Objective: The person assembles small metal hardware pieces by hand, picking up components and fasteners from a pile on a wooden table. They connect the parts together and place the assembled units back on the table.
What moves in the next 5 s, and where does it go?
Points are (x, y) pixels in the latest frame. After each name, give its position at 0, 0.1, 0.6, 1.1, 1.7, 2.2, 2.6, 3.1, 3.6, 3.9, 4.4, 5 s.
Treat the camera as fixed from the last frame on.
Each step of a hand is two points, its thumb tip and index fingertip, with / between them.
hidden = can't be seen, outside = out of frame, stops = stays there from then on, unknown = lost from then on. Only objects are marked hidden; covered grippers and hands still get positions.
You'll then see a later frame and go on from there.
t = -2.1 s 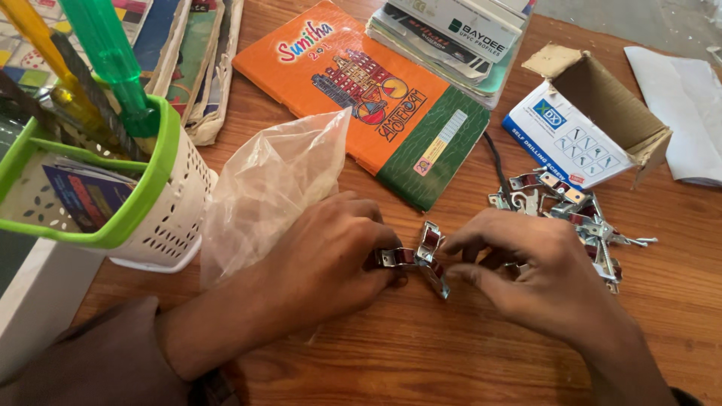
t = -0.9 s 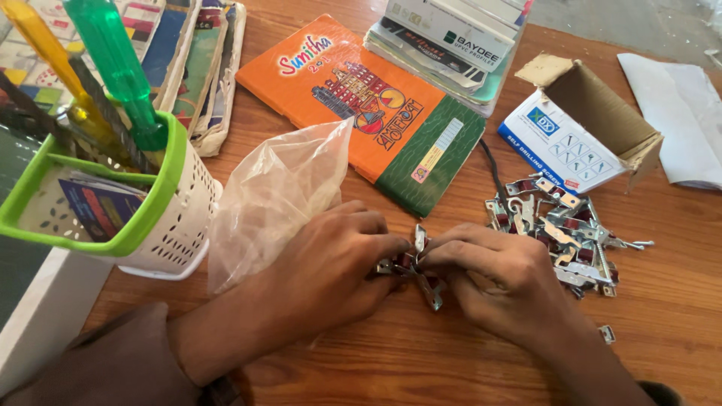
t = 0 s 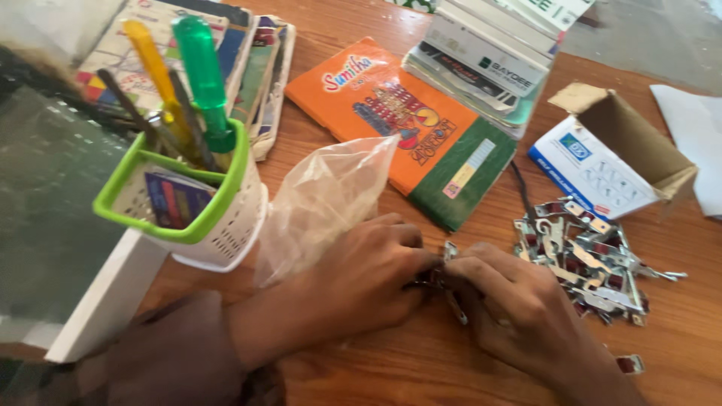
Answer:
metal roller bracket with red wheel: (449, 256) (445, 260) (458, 253) (445, 263) (450, 258) (450, 263) (448, 265) (447, 265) (444, 259) (444, 260) (443, 259) (444, 270)
metal roller bracket with red wheel: hidden hidden hidden hidden hidden (519, 259) (519, 259) (519, 259) (498, 254) (507, 246) (468, 276) (472, 278)
left hand: (425, 291)/(425, 275) (422, 289)/(426, 274) (431, 289)/(443, 269) (411, 285)/(427, 273) (415, 289)/(440, 270) (427, 296)/(447, 271) (425, 296)/(436, 274) (427, 295)/(432, 274) (424, 283)/(435, 263) (426, 286)/(438, 265) (422, 283)/(430, 265) (420, 295)/(442, 250)
right hand: (456, 286)/(452, 268) (448, 282)/(452, 266) (459, 281)/(468, 255) (451, 284)/(467, 257) (459, 277)/(473, 249) (558, 226)/(574, 210) (521, 290)/(526, 236) (522, 291)/(531, 233) (511, 266)/(513, 245) (521, 259)/(519, 241) (492, 274)/(474, 257) (488, 266)/(490, 240)

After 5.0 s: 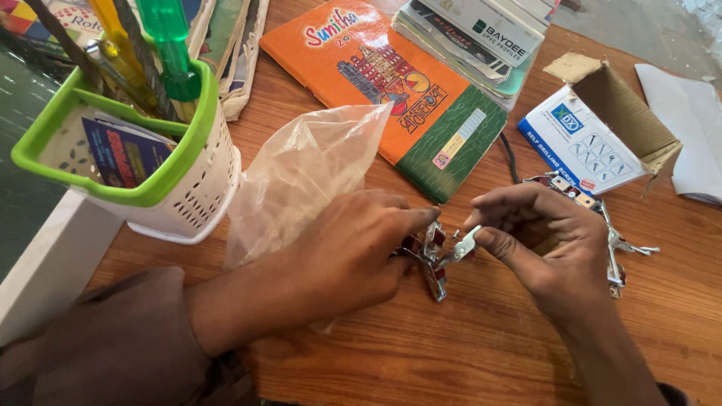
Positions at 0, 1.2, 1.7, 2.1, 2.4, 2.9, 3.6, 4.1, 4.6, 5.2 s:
metal roller bracket with red wheel and long screw: (410, 248) (411, 244) (404, 246) (397, 245) stops
metal roller bracket with red wheel: (434, 239) (435, 230) (422, 231) (421, 230) (423, 224) stops
metal roller bracket with red wheel: (435, 280) (428, 270) (424, 271) (419, 268) (435, 263) stops
metal roller bracket with red wheel: (463, 247) (474, 231) (458, 239) (448, 248) (448, 236) (450, 240) stops
left hand: (408, 265)/(432, 219) (398, 247)/(403, 241) (367, 259)/(390, 248) (366, 251)/(370, 250) (370, 254)/(366, 250) (372, 249)/(370, 250) (374, 253)/(373, 252) (373, 254)/(369, 251) (377, 261)/(370, 257) (375, 263)/(369, 258)
right hand: (478, 236)/(482, 209) (507, 235)/(512, 228) (486, 246)/(493, 237) (474, 255)/(482, 247) (473, 247)/(477, 240) (476, 247)/(482, 244) (474, 253)/(476, 250) (470, 250)/(473, 244) (479, 245)/(473, 237) (474, 247)/(470, 243)

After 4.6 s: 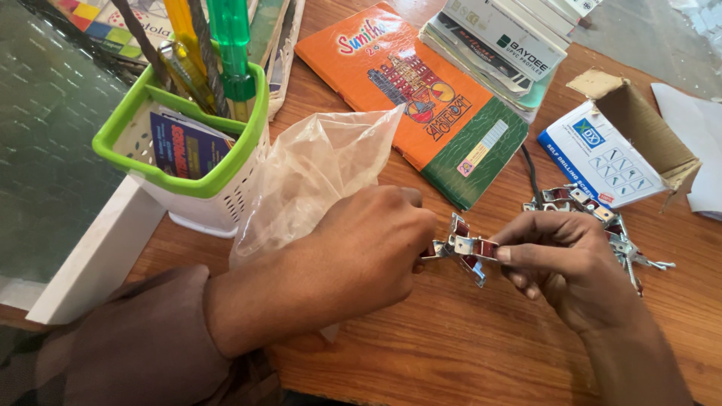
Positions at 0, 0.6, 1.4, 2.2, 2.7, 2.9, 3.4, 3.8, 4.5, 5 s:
metal roller bracket with red wheel and long screw: (429, 250) (429, 251) (432, 248) (430, 249) (432, 250) (431, 249) (433, 251) (432, 250) (440, 257) (449, 262)
metal roller bracket with red wheel: (459, 228) (458, 226) (455, 225) (454, 224) (458, 231) (459, 230) (456, 238) (455, 240) (469, 248) (480, 255)
metal roller bracket with red wheel: (473, 267) (471, 265) (481, 257) (473, 254) (470, 262) (469, 264) (462, 269) (467, 275) (491, 286) (504, 292)
metal roller bracket with red wheel: (481, 248) (477, 250) (474, 253) (487, 234) (496, 232) (493, 230) (510, 221) (515, 225) (512, 235) (511, 237)
left hand: (410, 261)/(403, 258) (408, 264)/(402, 259) (405, 256)/(402, 255) (407, 259)/(404, 255) (404, 259)/(402, 254) (402, 258)/(401, 255) (407, 254)/(404, 254) (408, 252)/(408, 247) (415, 257)/(426, 254) (420, 262)/(433, 258)
right hand: (506, 252)/(499, 244) (500, 254)/(496, 250) (497, 259)/(491, 255) (514, 244)/(507, 230) (521, 221)/(516, 209) (519, 217)/(523, 198) (541, 208)/(544, 199) (541, 210)/(544, 199) (528, 219)/(531, 212) (543, 216)/(551, 206)

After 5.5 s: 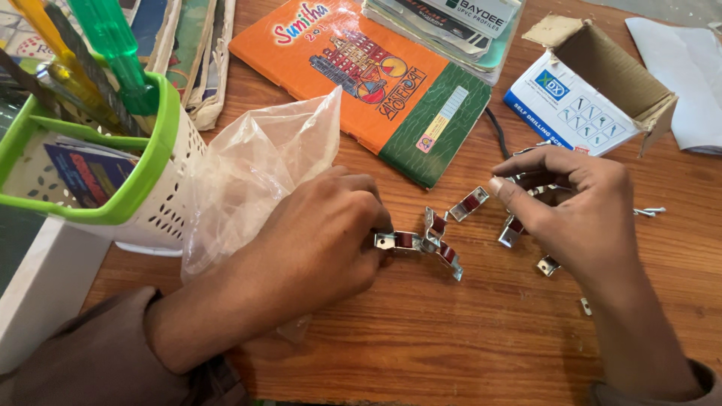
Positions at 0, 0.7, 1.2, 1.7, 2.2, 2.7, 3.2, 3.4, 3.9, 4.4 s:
metal roller bracket with red wheel and long screw: (400, 240) (407, 221) (404, 211) (397, 198) (396, 193) (394, 186) (390, 191) (393, 190) (407, 202) (418, 198)
metal roller bracket with red wheel: (434, 227) (429, 218) (419, 222) (446, 209) (437, 211) (417, 206) (416, 206) (419, 209) (440, 216) (442, 194)
metal roller bracket with red wheel: (449, 259) (422, 255) (400, 254) (411, 233) stops
left hand: (381, 249)/(379, 237) (397, 232)/(392, 214) (405, 216)/(404, 196) (400, 203)/(394, 185) (398, 199)/(396, 183) (384, 191)/(394, 171) (384, 200)/(389, 186) (382, 201)/(392, 186) (400, 209)/(413, 195) (404, 213)/(426, 186)
right hand: (500, 182)/(502, 172) (481, 209)/(489, 171) (426, 262)/(417, 188) (443, 221)/(440, 195) (441, 230)/(437, 186) (430, 245)/(426, 208) (436, 226)/(430, 205) (429, 234)/(420, 214) (442, 234)/(441, 213) (440, 218)/(448, 207)

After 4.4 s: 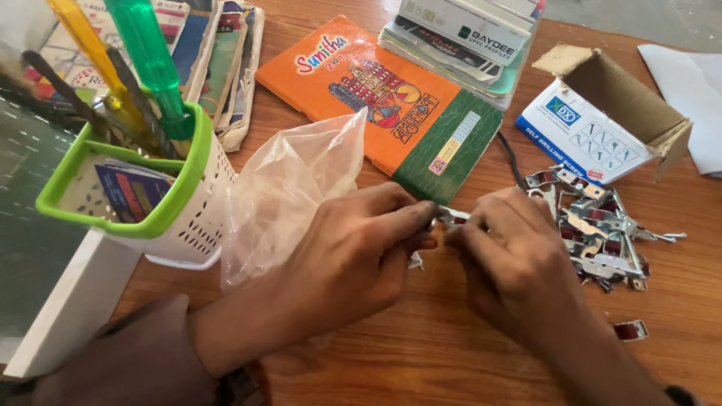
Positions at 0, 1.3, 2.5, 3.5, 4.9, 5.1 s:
metal roller bracket with red wheel and long screw: (429, 223) (412, 210) (439, 225) (431, 218) (422, 212) (424, 216)
metal roller bracket with red wheel: (453, 219) (471, 217) (460, 230) (458, 229) (464, 224) (464, 223)
left hand: (415, 238)/(437, 212) (414, 209)/(425, 183) (434, 240)/(448, 208) (425, 240)/(439, 209) (423, 245)/(431, 228) (424, 248)/(432, 233)
right hand: (451, 242)/(459, 233) (465, 225)/(476, 210) (433, 263)/(440, 226) (446, 256)/(454, 225) (489, 227)/(494, 202) (477, 228)/(480, 203)

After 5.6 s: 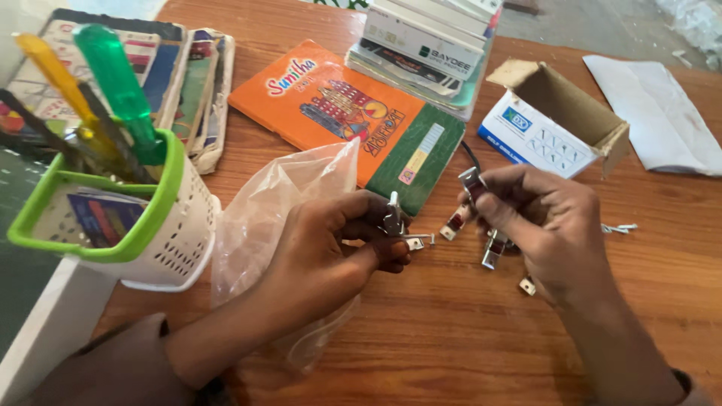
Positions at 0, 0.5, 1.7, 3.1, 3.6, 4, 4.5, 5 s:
metal roller bracket with red wheel and long screw: (393, 217) (385, 204) (394, 218) (406, 236) (391, 204) (385, 201) (400, 227) (398, 229)
metal roller bracket with red wheel: (474, 186) (448, 221) (424, 241) (426, 257) (440, 232) (555, 150) (571, 116) (571, 118)
left hand: (399, 248)/(402, 228) (391, 236)/(401, 216) (373, 242)/(397, 222) (405, 266)/(417, 255) (394, 233)/(405, 225) (395, 229)/(401, 222) (402, 257)/(405, 251) (401, 259)/(402, 254)
right hand: (481, 202)/(475, 188) (467, 238)/(452, 222) (435, 248)/(428, 242) (458, 259)/(435, 238) (456, 249)/(439, 244) (555, 159)/(548, 155) (605, 130)/(591, 108) (602, 134)/(604, 124)

